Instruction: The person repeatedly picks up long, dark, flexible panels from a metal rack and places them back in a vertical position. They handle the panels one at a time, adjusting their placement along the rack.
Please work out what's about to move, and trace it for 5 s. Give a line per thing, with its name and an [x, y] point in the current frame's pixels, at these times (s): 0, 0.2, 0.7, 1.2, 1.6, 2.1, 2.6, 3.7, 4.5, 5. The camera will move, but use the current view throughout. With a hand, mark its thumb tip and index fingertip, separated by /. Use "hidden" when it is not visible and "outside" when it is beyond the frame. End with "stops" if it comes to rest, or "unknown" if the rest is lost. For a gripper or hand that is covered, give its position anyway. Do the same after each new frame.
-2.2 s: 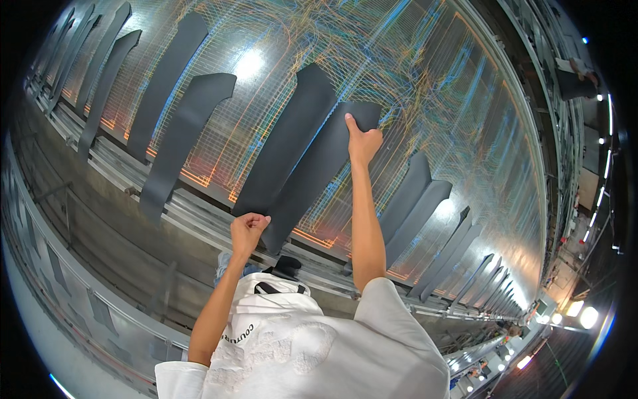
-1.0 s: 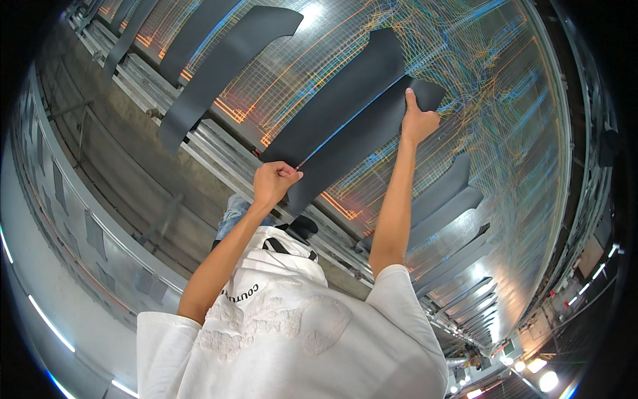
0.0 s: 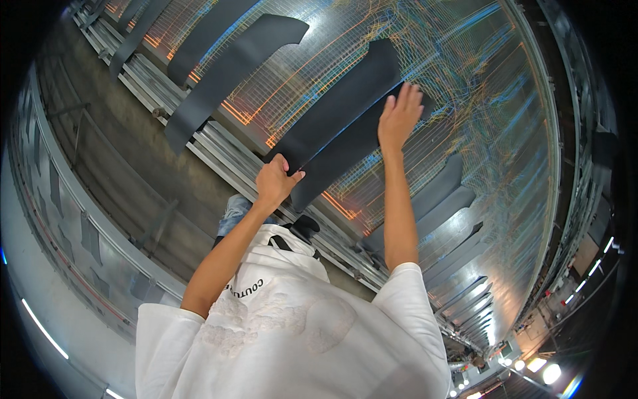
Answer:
long dark gray panel: [351, 148] [353, 141] [367, 133] stops
long dark gray panel: [224, 74] [224, 74] [236, 78] [230, 115] [270, 59] [257, 51] [254, 50] [247, 46] [260, 22] [250, 37]
left hand: [301, 173]/[284, 173] [298, 177]/[280, 180] [179, 129]/[176, 132] [140, 165]/[146, 164] [184, 96]/[189, 95] [191, 93]/[190, 92] [193, 94]/[192, 95] [199, 96]/[196, 99] [164, 102]/[155, 106] [175, 159]/[170, 159]
right hand: [386, 99]/[412, 87] [335, 142]/[363, 120] [284, 181]/[316, 152] [277, 52]/[262, 53] outside/[332, 0] outside/[312, 18] [307, 0]/[314, 20] outside/[330, 8] [215, 90]/[226, 60] [182, 136]/[199, 124]

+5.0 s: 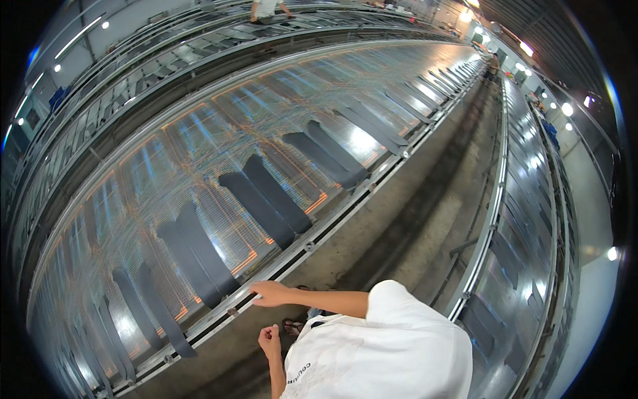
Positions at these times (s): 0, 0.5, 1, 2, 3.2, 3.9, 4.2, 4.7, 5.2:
long dark gray panel: [408, 107] [408, 107] [408, 107] [408, 107] [417, 96] [400, 110] stops
left hand: [275, 326]/[275, 331] [348, 271]/[342, 273] [429, 227]/[423, 229] [440, 145]/[437, 149] [437, 97]/[437, 101] [418, 122]/[419, 126] [416, 126]/[416, 130] stops
right hand: [254, 303]/[250, 291] [391, 271]/[392, 271] [434, 230]/[433, 232] [444, 137]/[443, 139] [424, 92]/[419, 100] [383, 92]/[384, 95] [380, 96]/[381, 98] stops

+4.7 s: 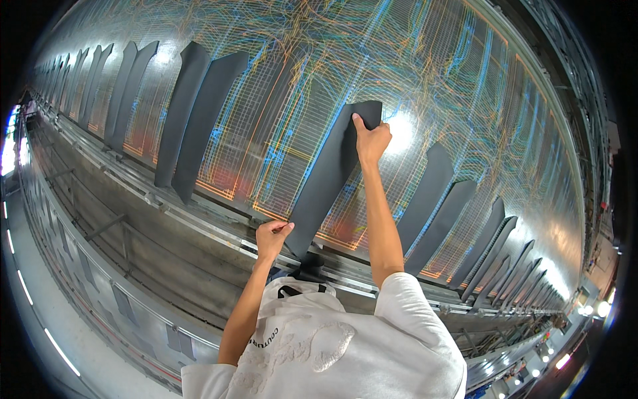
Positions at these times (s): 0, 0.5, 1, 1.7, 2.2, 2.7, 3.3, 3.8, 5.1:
left hand: [292, 225]/[288, 225] [294, 225]/[289, 226] [295, 223]/[291, 225] [295, 222]/[291, 224] [295, 222]/[286, 223] [279, 233]/[268, 238] [271, 259]/[264, 263] [325, 290]/[318, 291] [399, 280]/[391, 280]
right hand: [356, 117]/[366, 124] [355, 116]/[369, 124] [356, 114]/[370, 122] [357, 114]/[370, 119] [357, 112]/[383, 98] [296, 217]/[311, 181] [285, 233]/[298, 210] [389, 296]/[390, 291] [489, 199]/[485, 198]

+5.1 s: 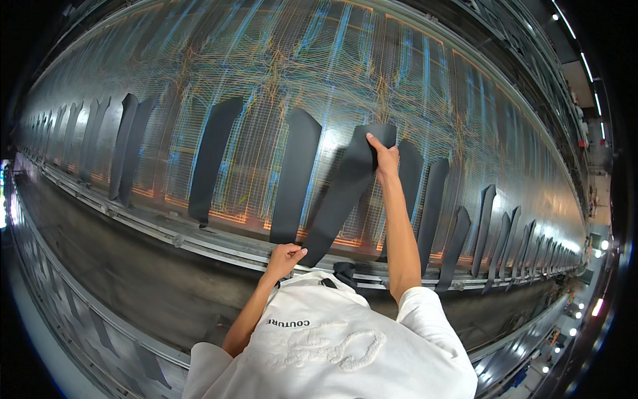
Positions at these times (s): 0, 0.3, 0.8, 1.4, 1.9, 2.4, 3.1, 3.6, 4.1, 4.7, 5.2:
long dark gray panel: [344, 192] [329, 188] [326, 190] [325, 191] [325, 191] [325, 192] [324, 193] [324, 191] [327, 177] [322, 175] [322, 175]
left hand: [307, 253]/[301, 256] [304, 244]/[299, 245] [301, 246]/[295, 248] [302, 247]/[295, 247] [303, 247]/[297, 248] [302, 241]/[299, 245] [302, 241]/[299, 246] [303, 243]/[288, 254] [297, 239]/[285, 249] [319, 244]/[307, 253] [405, 245]/[399, 245]
right hand: [371, 138]/[373, 142] [342, 135]/[349, 138] [337, 136]/[348, 138] [336, 136]/[348, 139] [336, 137]/[349, 138] [336, 135]/[349, 137] [335, 135]/[353, 131] [312, 191]/[322, 165] [301, 245]/[301, 228] [352, 241]/[361, 231] [423, 260]/[427, 260]

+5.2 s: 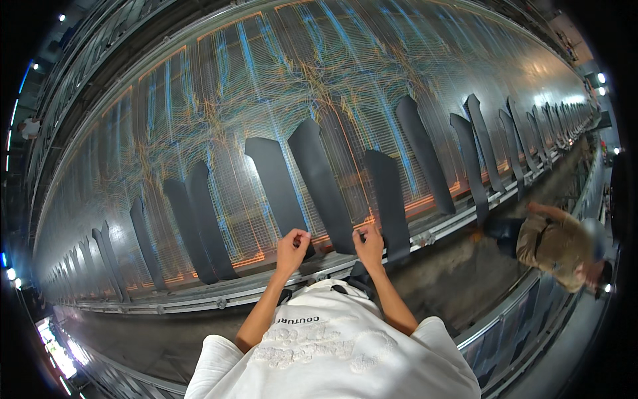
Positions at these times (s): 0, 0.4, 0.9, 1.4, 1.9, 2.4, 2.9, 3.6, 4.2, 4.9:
long dark gray panel: [280, 192] [280, 192] [280, 192] [282, 192] [283, 194] [286, 201] [245, 238] [283, 201] stops
left hand: [307, 234]/[305, 237] [313, 231]/[311, 249] [258, 166]/[252, 154] [258, 147]/[254, 146] [257, 144]/[251, 145] [277, 176]/[275, 175] [187, 210]/[175, 202] [266, 141]/[258, 139] [266, 144]/[254, 142] [267, 144]/[253, 142]
right hand: [353, 234]/[361, 231] [336, 252]/[340, 243] [336, 239]/[345, 242] [334, 231]/[341, 234] [334, 227]/[340, 230] [330, 217]/[335, 212] [292, 266]/[285, 258] [303, 247]/[306, 246] stops

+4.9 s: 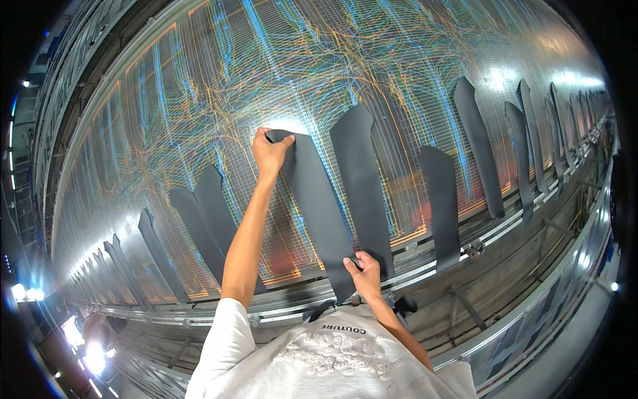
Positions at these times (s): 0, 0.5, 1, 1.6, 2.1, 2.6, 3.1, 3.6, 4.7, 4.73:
long dark gray panel: [319, 207] [320, 211] [321, 211] [320, 213] [320, 213] [327, 221] [319, 210] stops
long dark gray panel: [361, 186] [361, 186] [361, 186] [361, 186] [361, 186] [361, 186] [361, 186] [362, 180] [406, 227] [402, 224]
left hand: [292, 137]/[274, 134] [292, 136]/[273, 131] [291, 131]/[272, 128] [290, 131]/[270, 127] [290, 131]/[270, 127] [304, 148]/[293, 129] [359, 268]/[354, 241] [364, 238]/[361, 245] [397, 275]/[396, 270] [395, 273]/[394, 268]
right hand: [345, 261]/[349, 259] [349, 263]/[350, 264] [352, 261]/[353, 272] [351, 260]/[353, 271] [350, 261]/[354, 273] [352, 260]/[362, 266] [385, 256]/[398, 248] [370, 275]/[378, 261] [411, 157]/[382, 159] [396, 154]/[379, 149]

